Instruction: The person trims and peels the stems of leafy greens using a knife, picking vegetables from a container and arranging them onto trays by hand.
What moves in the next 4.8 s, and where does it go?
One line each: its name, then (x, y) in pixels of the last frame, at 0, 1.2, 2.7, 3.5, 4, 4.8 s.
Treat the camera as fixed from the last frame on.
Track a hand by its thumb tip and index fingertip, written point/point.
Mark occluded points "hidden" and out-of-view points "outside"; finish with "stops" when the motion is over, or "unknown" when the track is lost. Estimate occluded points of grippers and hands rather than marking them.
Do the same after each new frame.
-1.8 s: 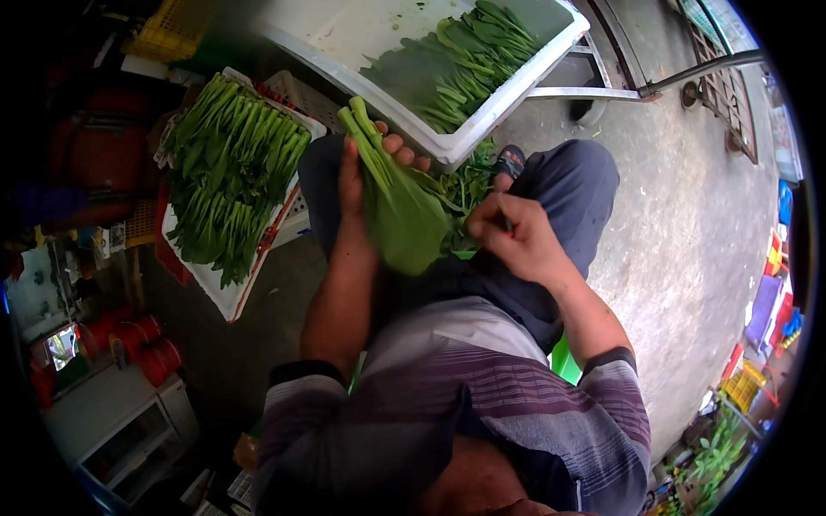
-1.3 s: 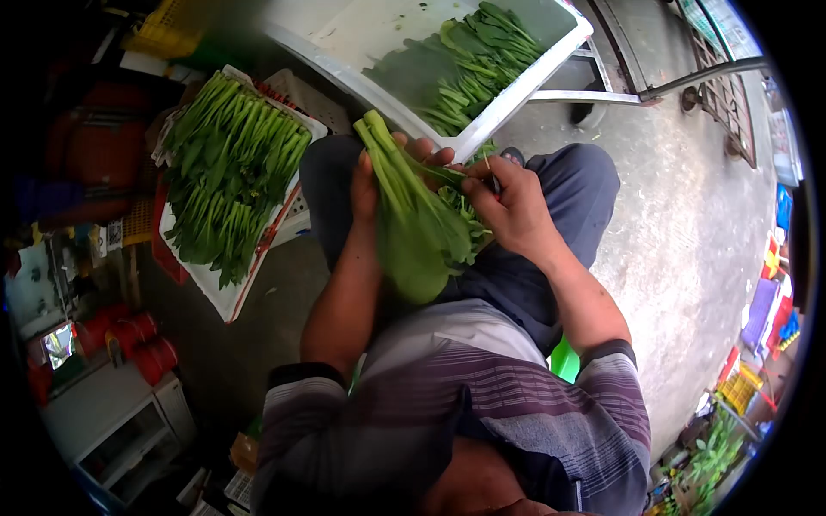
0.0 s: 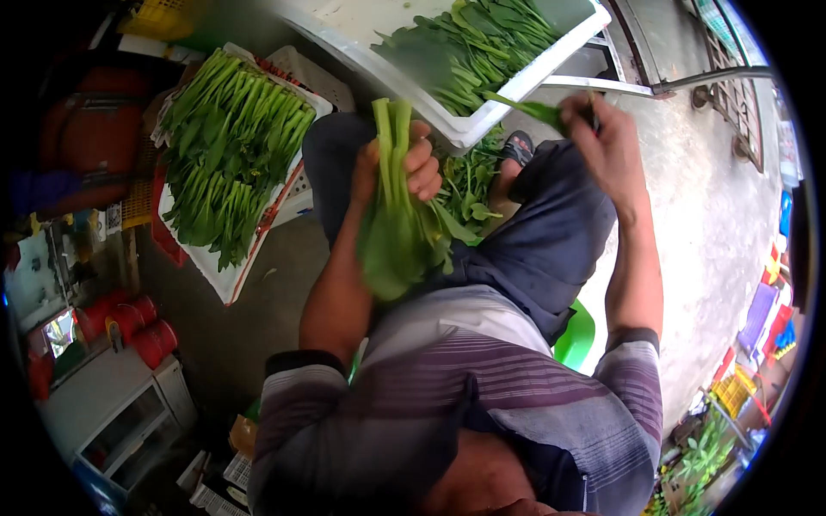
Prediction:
small dark knife with red end: (594, 116) (511, 180) (491, 159) (506, 152) (500, 152) (579, 149)
large bunch of leafy greens: (398, 204) (431, 190) (447, 183) (444, 185) (448, 190) (406, 199)
left hand: (368, 141)/(426, 119) (375, 145)/(416, 122) (431, 132)/(451, 125) (442, 143)/(451, 128) (452, 155)/(460, 139) (405, 147)/(417, 136)
right hand: (565, 119)/(562, 105) (495, 193)/(494, 171) (474, 170)/(476, 156) (469, 162)/(475, 151) (485, 162)/(485, 151) (548, 148)/(542, 141)

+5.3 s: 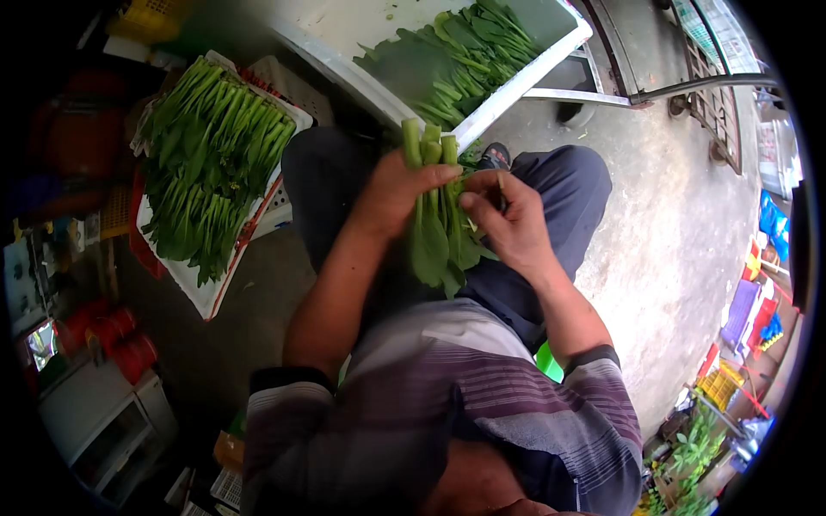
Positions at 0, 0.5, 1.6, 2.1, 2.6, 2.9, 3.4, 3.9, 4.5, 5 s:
small dark knife with red end: (499, 196) (478, 205) (495, 193) (489, 213) (488, 221) (489, 222) (488, 222) (505, 199) (471, 230) (471, 235)
large bunch of leafy greens: (439, 210) (447, 207) (448, 203) (450, 207) (446, 213) (443, 218) (441, 218) (442, 219) (438, 236) (440, 239)
left hand: (449, 171)/(450, 151) (461, 175)/(465, 158) (459, 207)/(462, 187) (457, 225)/(466, 201) (461, 230)/(463, 214) (456, 233)/(458, 218) (454, 235)/(456, 219) (453, 228)/(458, 211) (457, 236)/(461, 219) (457, 240)/(462, 226)
right hand: (470, 198)/(471, 191) (456, 210)/(457, 199) (501, 206)/(498, 170) (494, 228)/(495, 195) (495, 234)/(488, 204) (496, 236)/(483, 205) (496, 233)/(481, 205) (515, 213)/(504, 189) (475, 242)/(475, 212) (477, 251)/(480, 217)

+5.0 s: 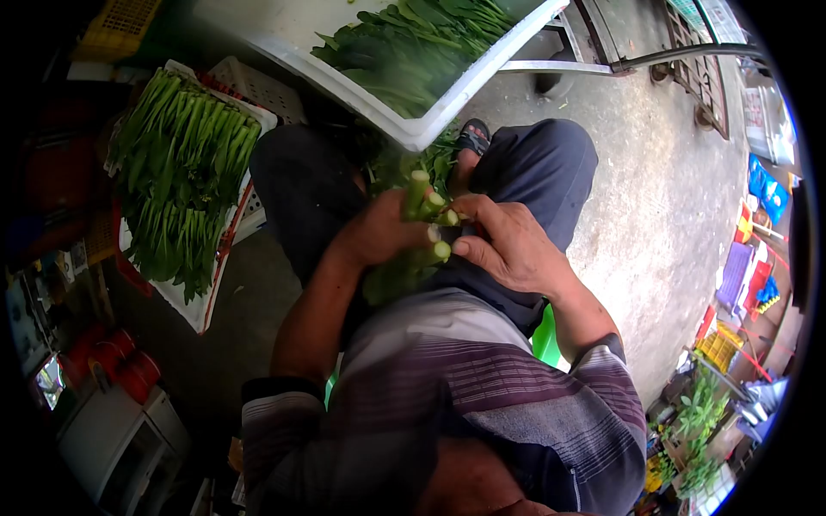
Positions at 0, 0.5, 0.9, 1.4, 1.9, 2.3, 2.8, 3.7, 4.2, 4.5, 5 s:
small dark knife with red end: (450, 231) (453, 226) (458, 223) (458, 232) (460, 230) (461, 233) (463, 233) (468, 223) (465, 220) (466, 222) (471, 224)
large bunch of leafy greens: (418, 235) (414, 234) (417, 233) (426, 242) (425, 242) (426, 243) (428, 244) (437, 242) stops
left hand: (437, 235)/(441, 218) (440, 229)/(436, 218) (439, 234)/(437, 222) (443, 245)/(450, 228) (452, 247)/(454, 232) unknown
right hand: (458, 248)/(459, 210) (462, 242)/(454, 211) (469, 234)/(458, 209) (468, 248)/(456, 209) (467, 244)/(456, 215) (468, 247)/(455, 214) (470, 242)/(456, 219) (478, 236)/(462, 200) (471, 233)/(461, 206) (476, 236)/(462, 206) (479, 237)/(462, 211)

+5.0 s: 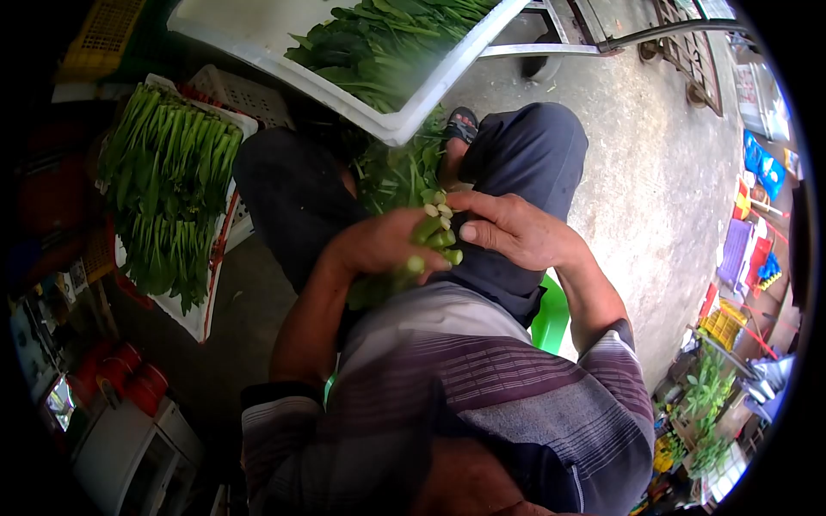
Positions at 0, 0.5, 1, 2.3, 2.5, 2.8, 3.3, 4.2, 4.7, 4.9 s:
small dark knife with red end: (456, 218) (457, 221) (463, 215) (461, 191) (450, 198) (450, 199) (499, 150) (446, 137) (455, 140) (443, 141)
large bunch of leafy greens: (425, 240) (425, 243) (426, 241) (405, 227) (405, 235) (401, 236) (147, 198) (138, 144) (118, 165) (109, 171)
left hand: (450, 266)/(450, 256) (447, 270)/(450, 257) (448, 268)/(450, 252) (432, 231)/(436, 209) (439, 240)/(443, 211) (435, 239)/(438, 210) (156, 166)/(152, 141) (171, 116)/(141, 112) (153, 124)/(135, 117) (132, 117)/(116, 113)
right hand: (464, 231)/(446, 205) (466, 236)/(446, 216) (472, 225)/(450, 203) (446, 210)/(448, 182) (439, 212)/(424, 166) (433, 214)/(419, 178) (465, 157)/(456, 132) (421, 150)/(421, 143) (427, 151)/(419, 146) (419, 151)/(415, 149)

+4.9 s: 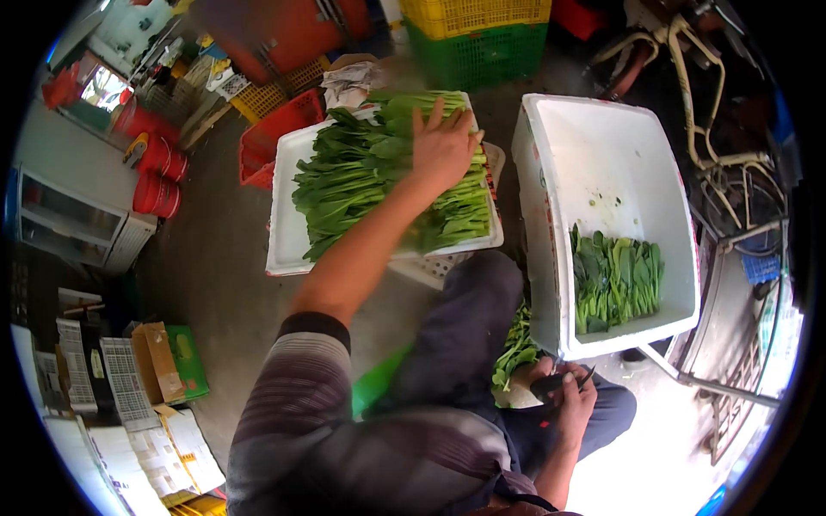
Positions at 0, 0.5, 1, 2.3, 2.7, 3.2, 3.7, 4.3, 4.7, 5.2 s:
small dark knife with red end: (583, 379) (571, 388) (559, 402) (575, 408) (618, 385) (598, 385) (592, 390) (596, 383) (592, 396) (583, 394)
small bunch of leafy green stalks: hidden hidden hidden (638, 312) (575, 383) (546, 381) (568, 382) (552, 376) (602, 296) (574, 271)
left hand: (476, 137)/(468, 113) (466, 148)/(451, 125) (624, 255)/(628, 235) (652, 292)/(653, 294) (608, 366)/(606, 374) (590, 376)/(578, 384) (598, 367)/(591, 371) (583, 361)/(574, 367) (628, 310)/(620, 303) (582, 298)/(590, 291)
right hand: (571, 373)/(566, 367) (563, 379)/(555, 370) (553, 388)/(552, 381) (583, 387)/(575, 390) (608, 374)/(608, 365) (590, 384)/(592, 378) (579, 387)/(584, 384) (585, 385)/(588, 380) (578, 387)/(579, 379) (572, 387)/(573, 381)

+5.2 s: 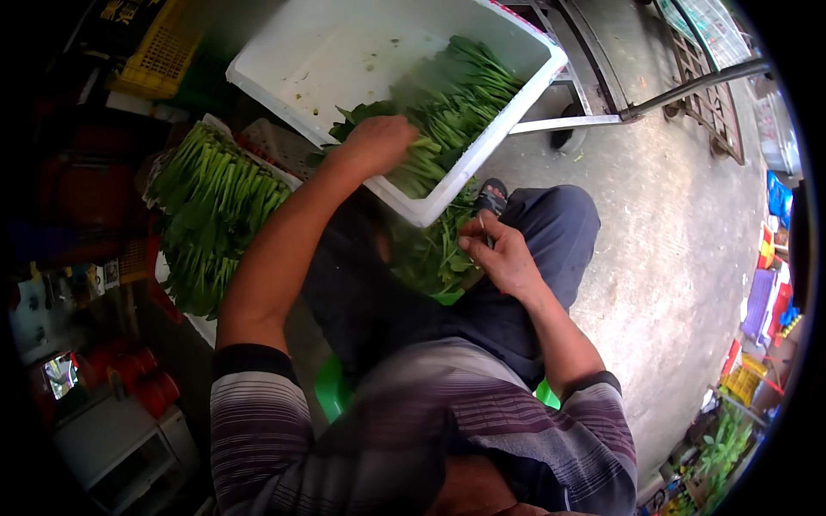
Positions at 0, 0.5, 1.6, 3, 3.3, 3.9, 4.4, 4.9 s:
small dark knife with red end: (487, 236) (503, 226) (492, 219) (462, 269) (461, 270) (461, 273) (458, 270) (497, 302)
small bunch of leafy green stalks: (368, 144) (403, 130) (447, 269) (445, 276) (444, 277) (443, 279) (444, 282) (354, 202)
left hand: (401, 156)/(404, 142) (396, 125)/(390, 119) (456, 237)/(466, 237) (440, 281)/(446, 250) (439, 279)/(447, 251) (439, 279)/(445, 252) (436, 282)/(441, 258) (387, 208)/(387, 191)
right hand: (463, 242)/(464, 234) (474, 229)/(471, 221) (467, 223)/(476, 235) (462, 287)/(466, 252) (460, 285)/(463, 251) (462, 287)/(458, 250) (467, 280)/(454, 250) (469, 266)/(468, 280)

